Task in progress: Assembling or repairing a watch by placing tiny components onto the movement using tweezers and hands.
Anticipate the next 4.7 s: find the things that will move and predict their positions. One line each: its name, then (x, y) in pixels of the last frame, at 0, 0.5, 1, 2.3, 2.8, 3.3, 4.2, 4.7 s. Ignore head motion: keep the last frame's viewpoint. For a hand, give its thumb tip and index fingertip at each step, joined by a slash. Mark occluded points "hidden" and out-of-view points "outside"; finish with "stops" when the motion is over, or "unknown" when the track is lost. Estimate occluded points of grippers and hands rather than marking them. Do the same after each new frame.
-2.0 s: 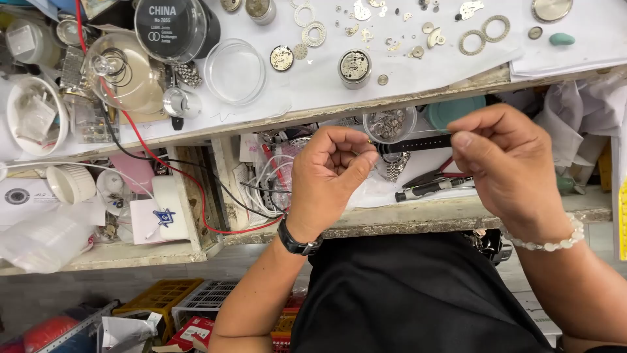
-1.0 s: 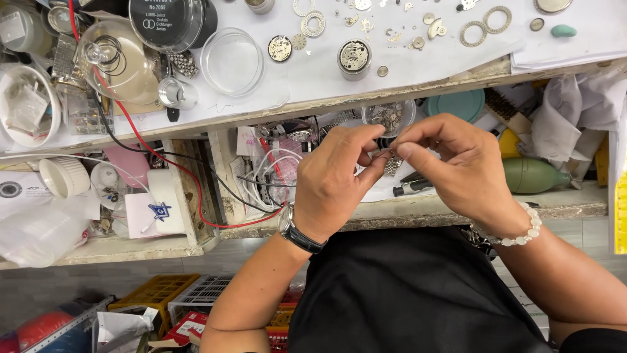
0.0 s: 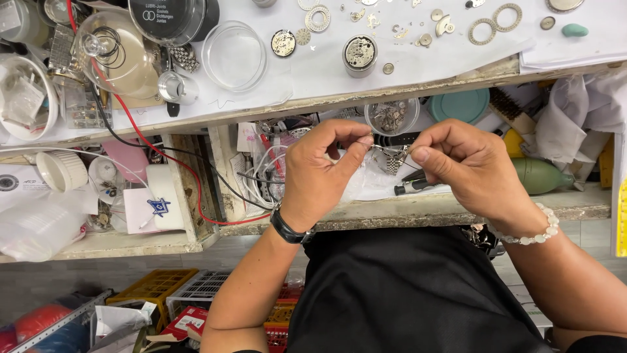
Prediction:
thin metal mainspring strip: (390, 148) (391, 136) (389, 166) (386, 182) (398, 186) (391, 180) (414, 185) (394, 175)
left hand: (367, 141)/(368, 133) (350, 142)/(351, 129) (381, 160)/(396, 130) (377, 179)/(373, 187) (390, 188)/(386, 190) (385, 177)/(380, 182) (393, 179)/(394, 185) (384, 169)/(381, 176)
right hand: (415, 152)/(417, 157) (430, 139)/(431, 148) (404, 163)/(386, 158) (432, 169)/(422, 145) (400, 197)/(400, 185) (399, 186)/(399, 178) (405, 191)/(399, 190) (400, 180)/(388, 181)

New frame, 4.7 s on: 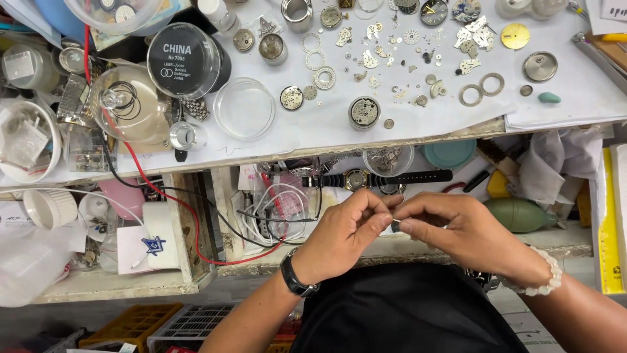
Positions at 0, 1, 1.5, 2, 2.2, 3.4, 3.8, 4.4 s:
thin metal mainspring strip: (396, 221) (453, 190) (461, 193) (459, 216) (430, 225) hidden hidden hidden
small round metal mainspring barrel: hidden hidden hidden (412, 218) (388, 218) (372, 210) (369, 205) (367, 197)
left hand: (388, 218)/(384, 222) (355, 117)/(377, 144) (367, 105)/(383, 131) (408, 222)/(412, 216) (388, 225)/(389, 213) (372, 218)/(374, 203) (370, 212)/(369, 196) (370, 209)/(367, 191)
right hand: (402, 225)/(389, 224) (465, 200)/(460, 198) (468, 200)/(467, 202) (467, 215)/(470, 217) (440, 227)/(440, 228) outside/(592, 11) outside/(588, 10) (487, 194)/(487, 189)

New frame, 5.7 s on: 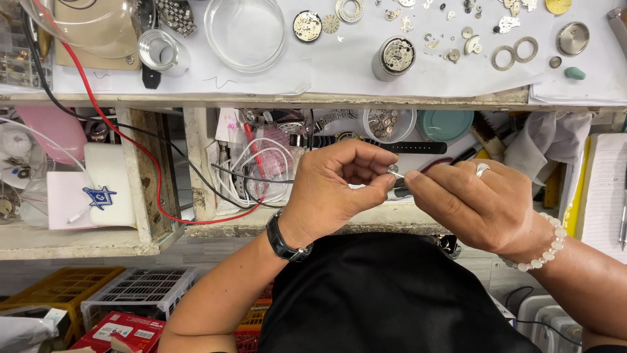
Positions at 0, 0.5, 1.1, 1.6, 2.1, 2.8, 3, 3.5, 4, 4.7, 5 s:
thin metal mainspring strip: (400, 176) hidden hidden hidden (403, 168) (402, 163) (410, 160) (416, 171) (391, 176) (390, 184) (394, 183)
small round metal mainspring barrel: (393, 170) (385, 165) (385, 166) (385, 160) (389, 162) (390, 164) (388, 162) (387, 176) (369, 176) (363, 177) (371, 177)
left hand: (395, 181)/(394, 162) (385, 175)/(384, 157) (387, 173)/(378, 160) (390, 165)/(377, 157) (394, 168)/(380, 160) (395, 168)/(381, 161) (394, 168)/(384, 158) (388, 188)/(392, 168) (370, 182)/(371, 171) (365, 182)/(365, 167) (373, 184)/(372, 168)
right hand: (420, 181)/(415, 175) outside outside (531, 108)/(542, 134) (423, 180)/(419, 168) (420, 172)/(415, 163) (426, 169)/(426, 163) (429, 178)/(414, 177) (406, 178)/(406, 175) (399, 182)/(399, 183) (403, 181)/(404, 180)

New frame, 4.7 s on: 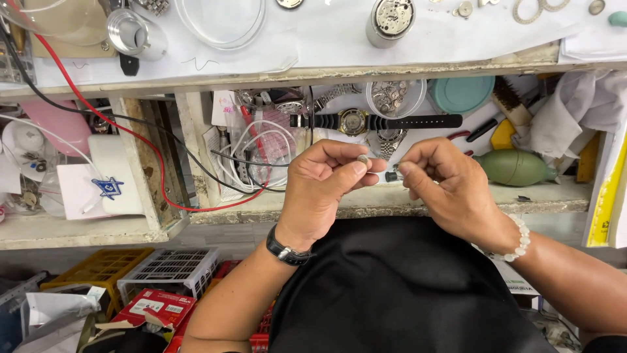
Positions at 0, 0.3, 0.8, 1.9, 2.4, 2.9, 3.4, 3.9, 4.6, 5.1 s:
thin metal mainspring strip: (395, 166) (399, 164) (419, 153) (421, 163) (403, 159) (389, 159) (389, 160) (381, 149) (391, 135) (379, 138)
small round metal mainspring barrel: (363, 160) (372, 159) (380, 180) (393, 186) (396, 175) (387, 164) (388, 163) (388, 154) (384, 153) (373, 152)
left hand: (365, 165)/(365, 148) (374, 166)/(373, 149) (378, 186)/(379, 172) (386, 190)/(391, 186) (385, 177)/(389, 159) (379, 167)/(369, 163) (384, 167)/(364, 179) (381, 174)/(371, 157) (375, 160)/(378, 148) (362, 156)/(368, 146)
right hand: (404, 163)/(404, 164) (409, 162)/(410, 160) (408, 178)/(403, 177) (422, 189)/(412, 182) (414, 172)/(409, 170) (391, 174)/(389, 157) (391, 168)/(394, 159) (393, 157)/(392, 155) (391, 163)/(390, 157) (378, 161)/(379, 153)

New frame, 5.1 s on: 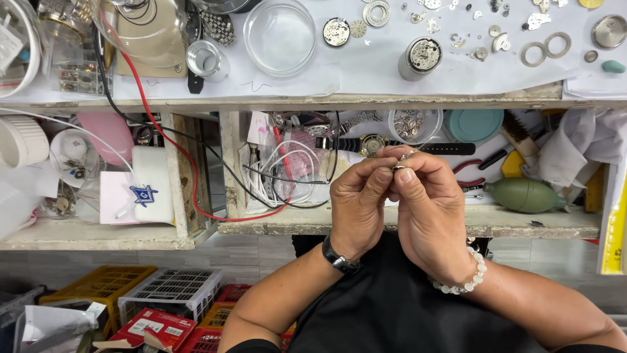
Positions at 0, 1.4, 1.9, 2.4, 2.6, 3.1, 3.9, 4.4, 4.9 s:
thin metal mainspring strip: (404, 156) (384, 159) (393, 160) (401, 168) (376, 171) (374, 172) (387, 169) (395, 171) (399, 171)
small round metal mainspring barrel: (399, 168) (396, 169) (392, 172) (396, 178) (398, 178) (397, 178) (400, 177) (407, 179) (409, 179)
left hand: (387, 172)/(392, 163) (385, 177)/(385, 172) (383, 176)/(386, 180) (386, 181)/(394, 180) (388, 181)/(396, 171) (388, 179)/(393, 176) (392, 179)/(391, 178) (398, 182)/(396, 177) (401, 181)/(399, 178)
right hand: (404, 175)/(405, 168) (403, 171)/(403, 165) (400, 173)/(401, 170) (401, 179)/(404, 175) (404, 178)/(406, 176) (403, 179)/(409, 178) (407, 176)/(410, 176) (411, 180)/(417, 181) (414, 179)/(422, 184)

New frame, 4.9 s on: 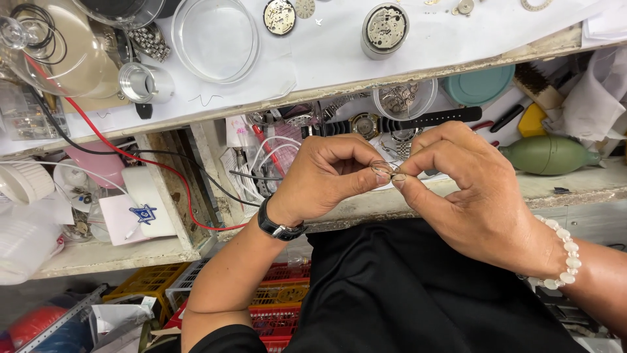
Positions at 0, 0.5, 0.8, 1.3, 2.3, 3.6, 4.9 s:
thin metal mainspring strip: (382, 167) (392, 158) (392, 153) (399, 149) (391, 157) (397, 145) (392, 163)
small round metal mainspring barrel: (395, 175) (400, 169) (396, 166) (395, 164) (392, 160) (400, 145) hidden
left hand: (386, 177)/(385, 173) (392, 171)/(388, 171) (391, 167)/(386, 168) (387, 159)/(380, 161) (380, 151)/(376, 152) (401, 178)/(412, 162) (383, 171)/(366, 158)
right hand: (399, 175)/(408, 180) (403, 176)/(414, 176) (400, 175)/(409, 170) (407, 184)/(391, 176) (403, 160)/(398, 154) (414, 137)/(409, 142) (406, 170)/(403, 167)

